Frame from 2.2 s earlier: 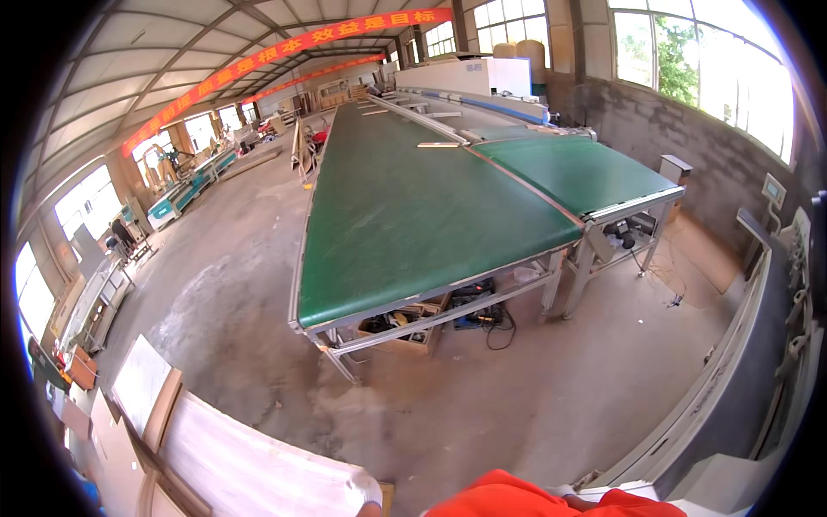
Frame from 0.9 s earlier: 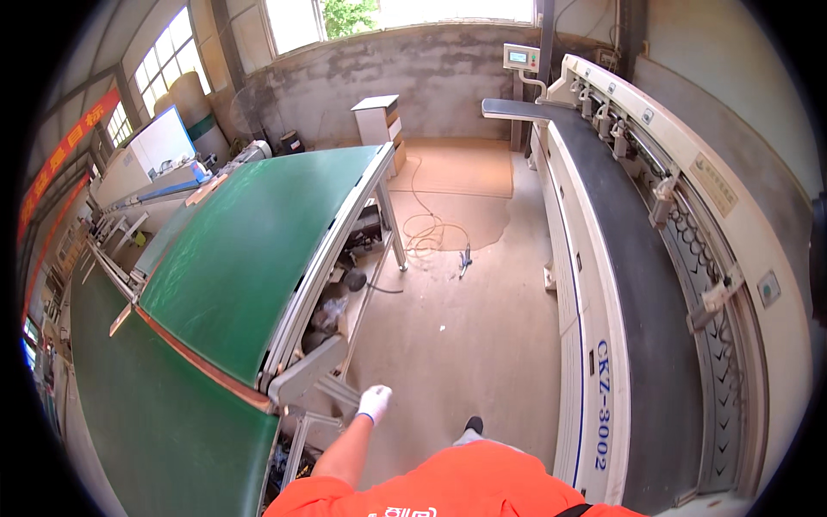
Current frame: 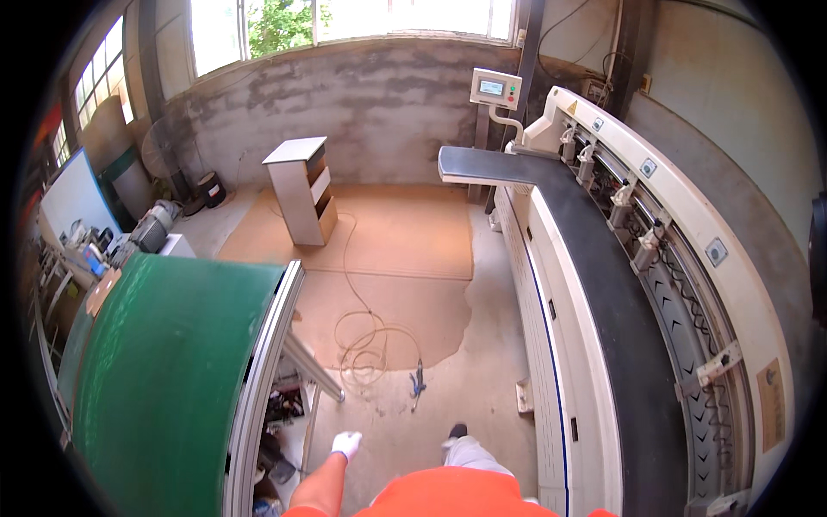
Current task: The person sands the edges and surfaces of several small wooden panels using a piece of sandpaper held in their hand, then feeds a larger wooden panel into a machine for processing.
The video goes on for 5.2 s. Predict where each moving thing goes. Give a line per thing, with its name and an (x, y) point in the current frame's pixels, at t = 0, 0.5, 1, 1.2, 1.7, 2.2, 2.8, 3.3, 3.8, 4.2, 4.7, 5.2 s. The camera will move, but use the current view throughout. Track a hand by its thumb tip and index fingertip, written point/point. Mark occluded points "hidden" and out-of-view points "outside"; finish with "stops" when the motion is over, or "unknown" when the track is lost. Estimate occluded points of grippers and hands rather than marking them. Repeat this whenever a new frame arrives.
left hand: (360, 434)/(357, 438) (353, 397)/(351, 405) (344, 303)/(345, 317) (311, 233)/(309, 242) (239, 256)/(227, 264) (201, 280)/(191, 294) (176, 299)/(171, 312) (186, 284)/(180, 295) (170, 300)/(164, 309) (167, 337)/(162, 350) (162, 358)/(166, 369) (151, 354)/(154, 363)
right hand: (513, 492)/(519, 497) (487, 339)/(496, 344) (423, 254)/(427, 258) (413, 259)/(419, 262) (345, 210)/(354, 208) (270, 233)/(274, 233) (218, 222)/(226, 217) (214, 216)/(216, 212) (188, 226)/(192, 223) (143, 210)/(147, 208) (115, 219)/(120, 218) (122, 239)/(125, 244)

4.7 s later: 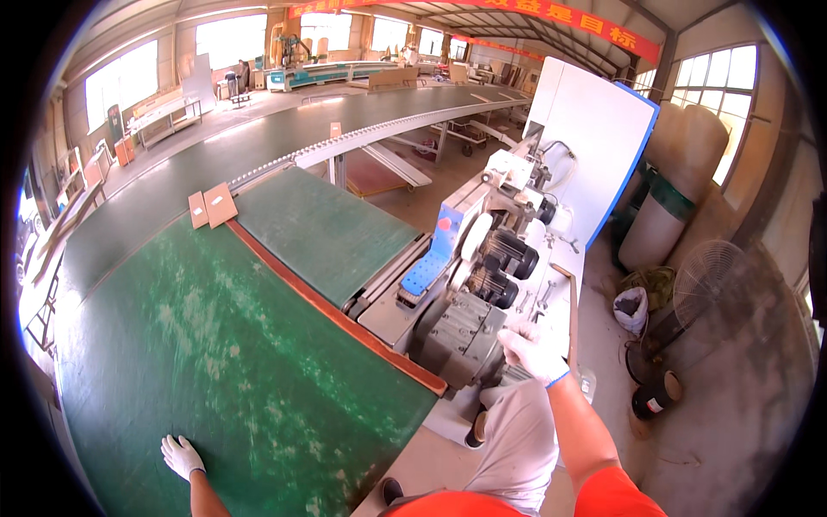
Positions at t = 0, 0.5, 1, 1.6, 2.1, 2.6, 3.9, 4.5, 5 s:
left hand: (179, 439)/(168, 438) (197, 420)/(186, 419) (232, 385)/(222, 381) (356, 377)/(366, 365) outside/(490, 514) (418, 405)/(412, 389) (290, 430)/(273, 420) stops
right hand: (502, 333)/(507, 348) (463, 354)/(466, 357) (518, 342)/(527, 345) (535, 363)/(540, 361) (529, 355)/(539, 351) (480, 338)/(488, 332) (384, 367)/(397, 361) stops

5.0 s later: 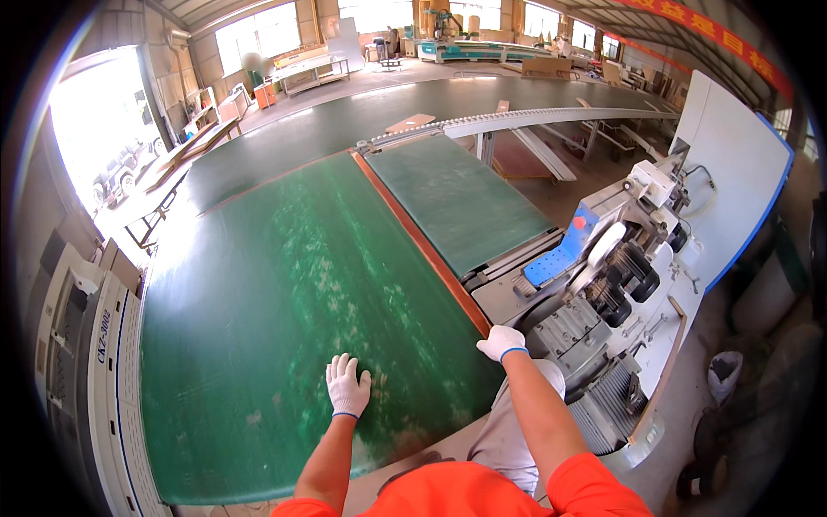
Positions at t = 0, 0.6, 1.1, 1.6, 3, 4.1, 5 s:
left hand: (365, 374)/(354, 360) (364, 375)/(353, 361) (362, 376)/(352, 363) (359, 379)/(349, 365) (350, 324)/(341, 315) (371, 332)/(366, 319) (382, 345)/(372, 332)
right hand: (483, 344)/(494, 343) (480, 344)/(492, 343) (479, 341)/(489, 345) (480, 345)/(484, 344) (514, 371)/(525, 367) (513, 394)/(521, 380) (583, 397)/(591, 392)

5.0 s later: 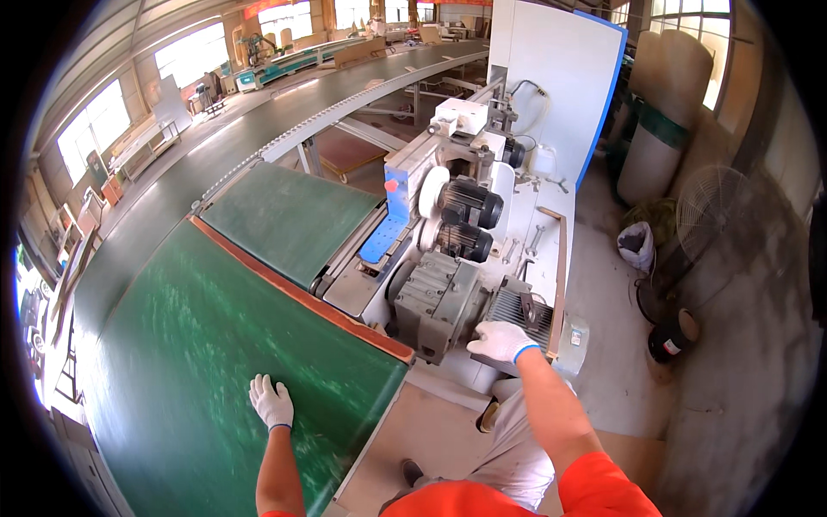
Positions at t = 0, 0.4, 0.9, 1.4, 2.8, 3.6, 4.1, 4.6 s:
dark flat scraping tool: (530, 310) (530, 310) (525, 303) (535, 264) (461, 302) (435, 429) (437, 443) (423, 436)
narrow wooden panel with label: hidden (347, 187) (347, 187) (347, 187) (415, 316) (409, 440) (409, 450) (400, 450)
left hand: (278, 385)/(265, 378) (279, 395)/(266, 387) (283, 393)/(270, 384) (282, 373)/(271, 367) (429, 315)/(392, 283) (417, 458)/(430, 425) (432, 472)/(444, 441) (425, 467)/(430, 433)
right hand: (471, 345)/(482, 334) (511, 318)/(522, 308) (536, 311)/(542, 306) (541, 260)/(536, 251) (457, 320)/(428, 327) (447, 449)/(427, 432) (453, 461)/(437, 451) (442, 451)/(426, 449)

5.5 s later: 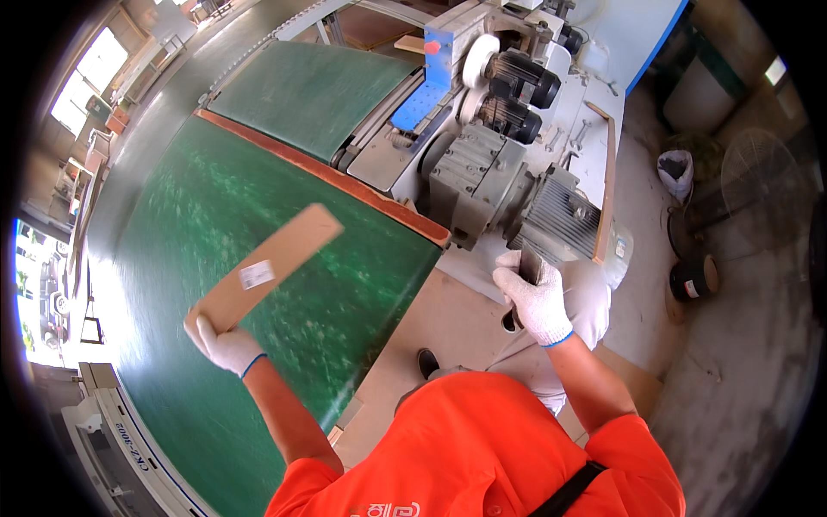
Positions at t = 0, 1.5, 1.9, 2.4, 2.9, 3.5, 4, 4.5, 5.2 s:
dark flat scraping tool: (527, 274) (601, 235) (575, 248) (491, 313) (486, 359) (481, 341) (477, 327) (523, 303) (570, 263)
narrow wooden panel with label: (262, 271) (187, 149) stops
narrow wooden panel with label: (411, 44) (374, 118) (431, 142) (602, 197) (485, 347) (484, 373) (471, 321) (227, 298) (211, 262)
left hand: (206, 314)/(201, 306) (403, 168)/(391, 131) (416, 188)/(392, 157) (474, 302)/(465, 283) (459, 369)/(483, 341) (468, 381)/(491, 358) (446, 351)/(457, 315) (220, 362)/(211, 365) (219, 324)/(216, 326)
right hand: (499, 272)/(500, 267) (587, 224)/(580, 224) (583, 209)/(555, 218) (503, 301)/(476, 279) (497, 361)/(470, 345) (495, 363)/(477, 378) (491, 317)/(468, 344) (522, 263)/(496, 284) (578, 217)/(544, 233)

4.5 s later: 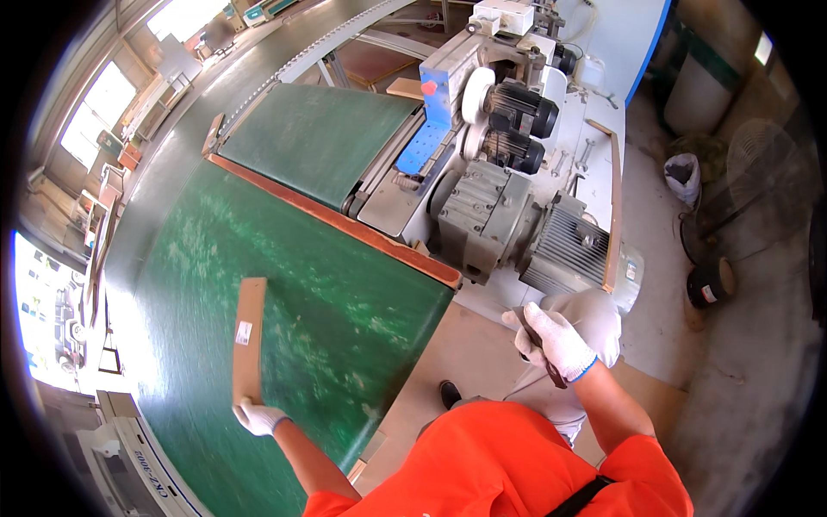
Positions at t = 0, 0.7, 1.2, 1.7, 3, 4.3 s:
dark flat scraping tool: (535, 340) (578, 298) (600, 293) (612, 297) (478, 414) (527, 368)
narrow wooden panel with label: (248, 343) (231, 307) (183, 222) stops
narrow wooden panel with label: (406, 88) (406, 88) (406, 88) (351, 183) (397, 462) (391, 374)
left hand: (243, 400)/(233, 403) (241, 363)/(238, 365) (310, 244)/(303, 240) (404, 222)/(397, 190) (448, 436)/(464, 408) (349, 360)/(328, 332)
right hand: (531, 302)/(509, 322) (584, 252)/(553, 269) (608, 253)/(578, 268) (619, 263)/(599, 262) (485, 422)/(461, 394) (493, 367)/(502, 344)

